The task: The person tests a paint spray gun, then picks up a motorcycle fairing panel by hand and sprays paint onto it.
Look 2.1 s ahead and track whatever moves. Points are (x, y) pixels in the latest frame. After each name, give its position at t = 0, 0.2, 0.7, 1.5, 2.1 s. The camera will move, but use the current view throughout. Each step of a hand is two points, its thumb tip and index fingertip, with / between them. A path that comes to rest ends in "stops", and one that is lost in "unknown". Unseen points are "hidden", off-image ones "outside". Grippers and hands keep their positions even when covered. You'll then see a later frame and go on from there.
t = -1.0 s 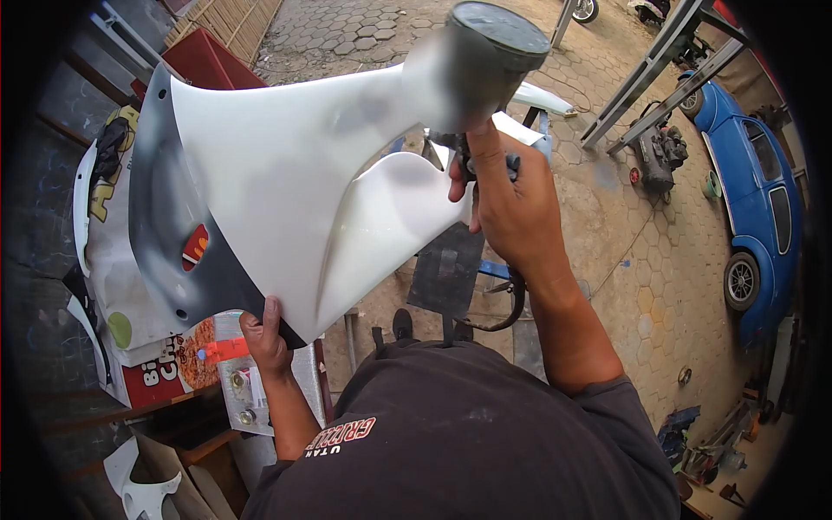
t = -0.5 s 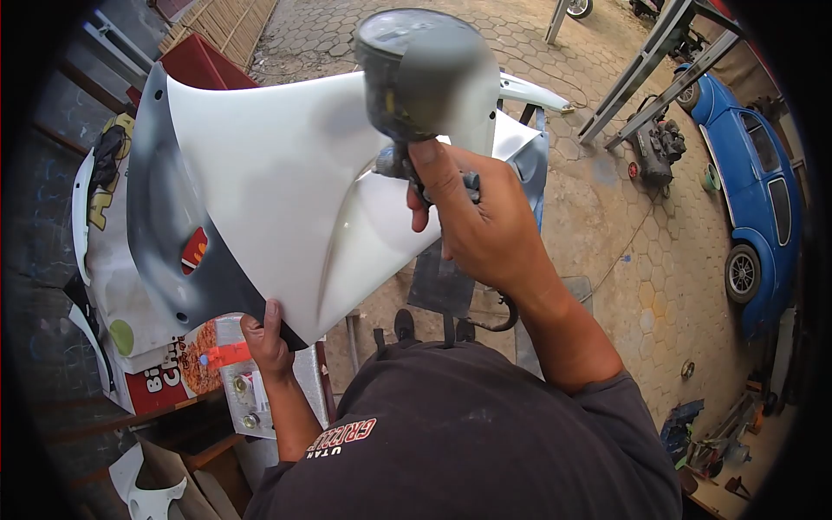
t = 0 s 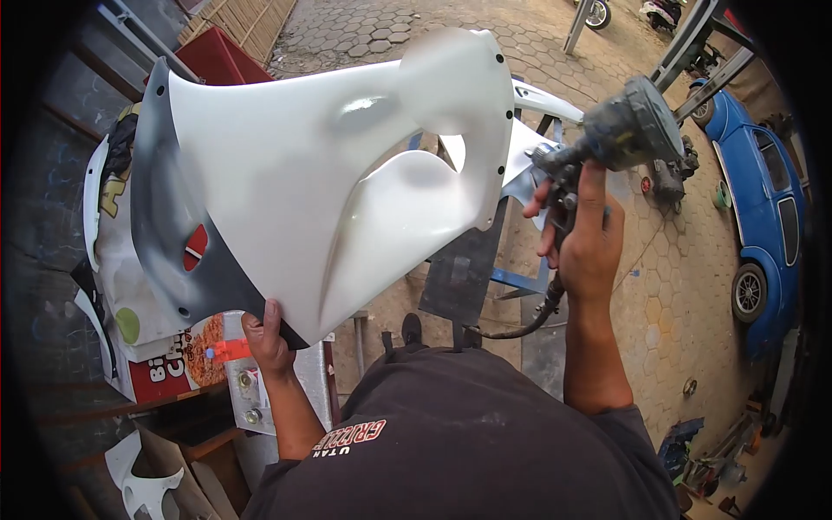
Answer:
white and dark gray motorcycle fairing panel: (308, 188) (305, 179) (303, 171) (315, 169) (309, 182)
paint spray gun with cup and air hose: (584, 155) (583, 143) (522, 106) (458, 100) (603, 189)
left hand: (271, 301)/(272, 285) (268, 294)/(267, 273) (304, 275)/(313, 278) (316, 280)/(323, 280) (277, 274)/(289, 262)
right hand: (593, 159)/(538, 192) (594, 150)/(540, 187) (527, 105)/(495, 151) (463, 101)/(447, 164) (612, 195)/(570, 215)

